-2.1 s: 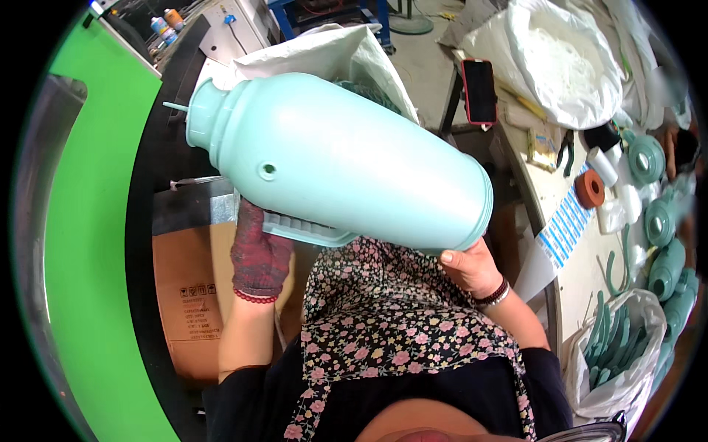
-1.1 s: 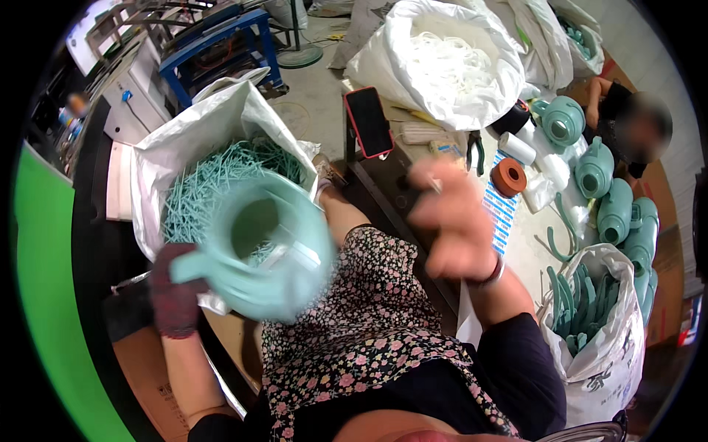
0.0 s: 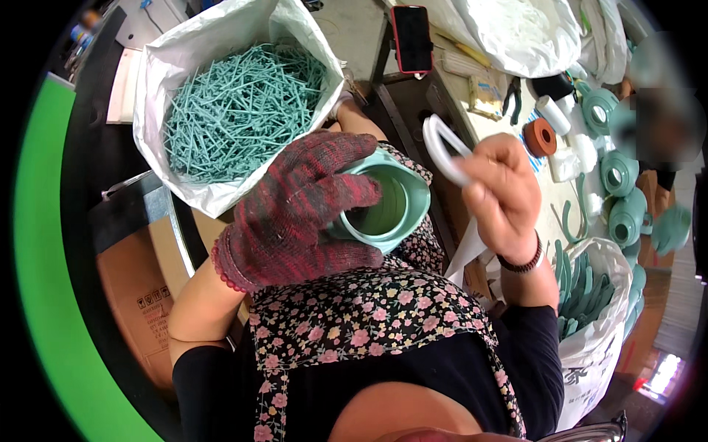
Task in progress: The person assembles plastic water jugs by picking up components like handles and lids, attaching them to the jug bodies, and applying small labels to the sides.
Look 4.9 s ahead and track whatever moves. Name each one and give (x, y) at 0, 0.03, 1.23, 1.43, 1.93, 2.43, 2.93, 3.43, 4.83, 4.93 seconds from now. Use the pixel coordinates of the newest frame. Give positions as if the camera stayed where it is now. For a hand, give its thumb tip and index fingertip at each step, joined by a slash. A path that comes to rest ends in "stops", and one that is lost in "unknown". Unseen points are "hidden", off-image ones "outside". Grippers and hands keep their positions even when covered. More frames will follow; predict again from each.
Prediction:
mint green plastic jug body: (384, 199) (388, 203) (418, 200) (393, 178) (368, 164) (350, 187) (345, 189) (363, 188) (523, 132) (609, 134)
curved mint green carrying handle: (577, 221) (577, 221) (577, 221) (577, 221) (587, 198) (406, 27) (374, 50) (374, 44) (505, 79) hidden
white plastic ring: (447, 149) (441, 168) hidden hidden hidden hidden hidden hidden hidden hidden
left hand: (365, 254)/(377, 180) (371, 252)/(385, 182) (383, 268)/(405, 243) (335, 217)/(367, 197) (331, 208)/(318, 149) (320, 73)/(325, 64) (280, 108)/(288, 88) (297, 118)/(302, 90) (293, 172)/(283, 155) (285, 170)/(281, 157)
right hand: (463, 187)/(453, 165) (455, 204)/(447, 184) (423, 284)/(427, 266) (475, 214)/(483, 176) (579, 186)/(574, 188) (413, 144)/(428, 123) (376, 130)/(374, 133) (392, 132)/(387, 125) (590, 177)/(587, 155) (617, 195)/(611, 175)

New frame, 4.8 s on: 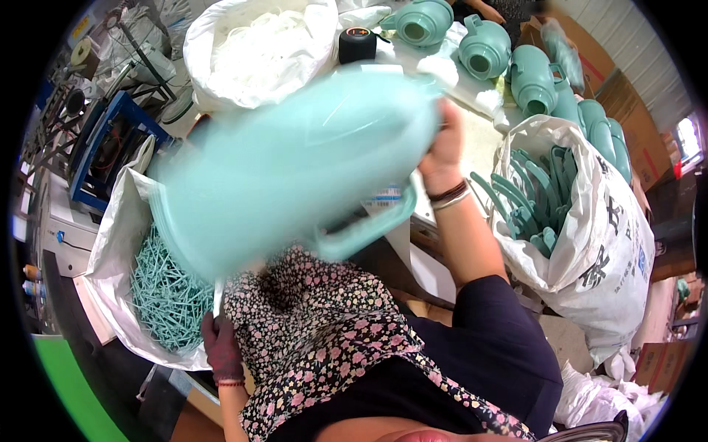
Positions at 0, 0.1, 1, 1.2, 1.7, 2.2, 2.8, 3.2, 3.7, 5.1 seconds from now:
mint green plastic jug body: (299, 171) (409, 46) (525, 41) (520, 47) hidden hidden hidden hidden hidden hidden
left hand: (225, 319)/(214, 310) (216, 326)/(210, 316) (284, 414)/(296, 381) (286, 434)/(297, 403) outside outside outside outside (212, 328)/(207, 319) (168, 255)/(165, 265)
right hand: (428, 106)/(410, 88) (483, 83)/(460, 71) (529, 53)/(548, 63) (439, 56)/(439, 50) (292, 272)/(294, 269) (303, 281)/(303, 279) (304, 279)/(303, 277) (304, 281)/(304, 279) (306, 278)/(304, 276) (315, 280)/(310, 274)

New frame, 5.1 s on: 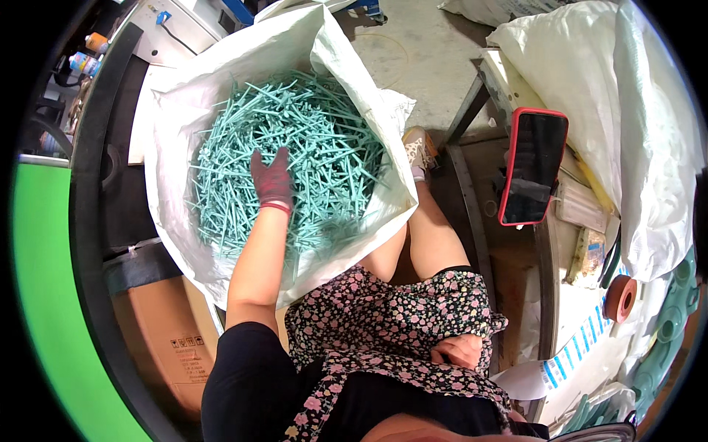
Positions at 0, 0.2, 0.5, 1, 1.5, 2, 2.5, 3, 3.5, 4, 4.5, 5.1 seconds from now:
mint green plastic jug body: hidden hidden hidden hidden hidden hidden (148, 357) (148, 357) (148, 357) (148, 357) (151, 302) (154, 321)
white sack of green plastic sticks: (282, 160) (282, 160) (282, 160) (282, 160) (266, 168) (272, 164) (271, 152) (284, 158) stops
left hand: (285, 148)/(269, 148) (270, 144)/(266, 154) (315, 49)/(307, 47) (322, 217)/(310, 197) (312, 295)/(297, 267) (242, 297)/(249, 292) (230, 268)/(236, 262) (224, 295)/(230, 293) (202, 294)/(197, 293) (205, 271)/(197, 270) (205, 276)/(203, 272) (185, 318)/(183, 314)

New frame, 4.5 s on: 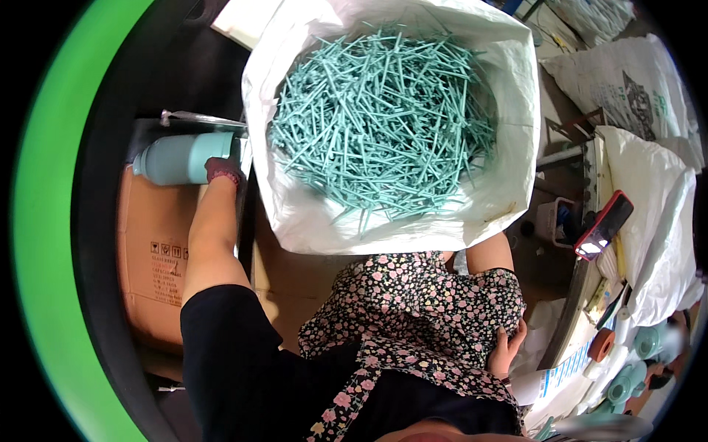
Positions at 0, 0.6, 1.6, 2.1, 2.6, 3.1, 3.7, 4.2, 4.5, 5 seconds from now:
mint green plastic jug body: (186, 159) (182, 182) (549, 415) (575, 402) (558, 377) (525, 345) (534, 356) (533, 365) (601, 441) outside
small blue and white label: hidden hidden hidden hidden hidden (507, 316) (507, 308) (489, 324) hidden hidden
left hand: (235, 176)/(232, 172) (191, 209)/(190, 203) (434, 357)/(433, 321) (459, 355)/(460, 325) (468, 358)/(465, 332) (447, 364)/(454, 354) (460, 360)/(460, 324) (443, 373)/(452, 341) (406, 291)/(404, 247) (432, 362)/(443, 301)
right hand: (502, 330)/(518, 317) (496, 323)/(515, 310) (525, 356)/(534, 349) (543, 353)/(546, 353) (538, 362)/(541, 359) (512, 318)/(508, 318) (501, 307)/(501, 309) (520, 314)/(503, 304) (506, 319)/(506, 294) (517, 408)/(556, 378)

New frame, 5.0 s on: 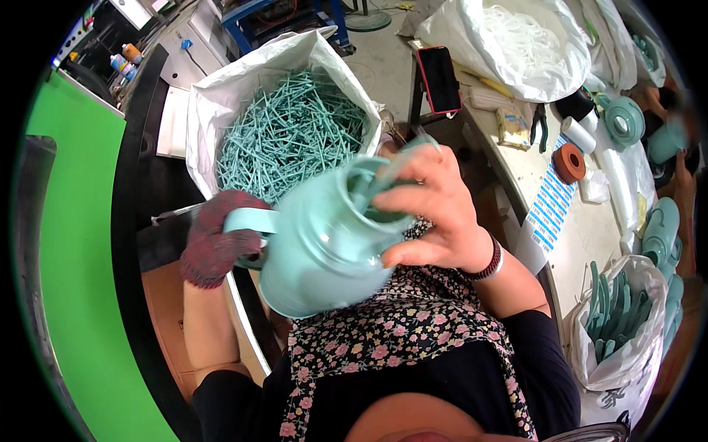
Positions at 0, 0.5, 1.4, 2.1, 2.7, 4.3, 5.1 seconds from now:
mint green plastic jug body: (332, 241) (349, 257) (336, 228) (412, 257) (430, 268) (385, 234) (391, 244)
curved mint green carrying handle: hidden hidden hidden hidden hidden (608, 254) (401, 29)
thin mint green plastic sprue: (400, 164) (402, 251) hidden hidden hidden hidden hidden
left hand: (253, 243)/(257, 211) (300, 242)/(302, 212) (288, 277)/(273, 252) (425, 314)/(433, 229) (419, 318)/(418, 281) (362, 241)/(363, 226) (339, 123)/(349, 109)
right hand: (384, 254)/(384, 197) (409, 295)/(411, 260) (510, 39)/(512, 39) (528, 175)/(518, 152) (466, 300)/(465, 291) (624, 246)/(615, 244) (427, 145)/(419, 131)

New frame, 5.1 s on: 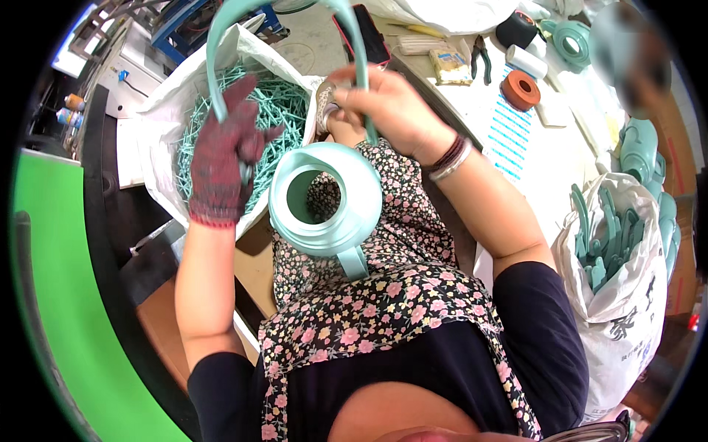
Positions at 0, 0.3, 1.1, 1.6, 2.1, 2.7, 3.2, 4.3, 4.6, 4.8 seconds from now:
mint green plastic jug body: (326, 201) (324, 200) (335, 204) (312, 194) (349, 184) (560, 63) (619, 104) stops
curved mint green carrying handle: (282, 4) (288, 66) (303, 79) (256, 70) (283, 190) hidden hidden hidden hidden hidden
left hand: (243, 105)/(258, 90) (246, 181)/(255, 171) (280, 179)/(272, 155) (254, 134)/(273, 145) (291, 151)/(306, 146) (235, 186)/(238, 165) (311, 225)/(298, 209) (321, 239)/(312, 223) stops
right hand: (336, 99)/(331, 88) (346, 121)/(354, 138) (394, 103)/(361, 115) (336, 246)/(325, 157) (405, 233)/(444, 85) (596, 134)/(585, 113) (599, 133)/(593, 137) (338, 42)/(371, 7) (349, 34)/(379, 3) (346, 34)/(373, 2)

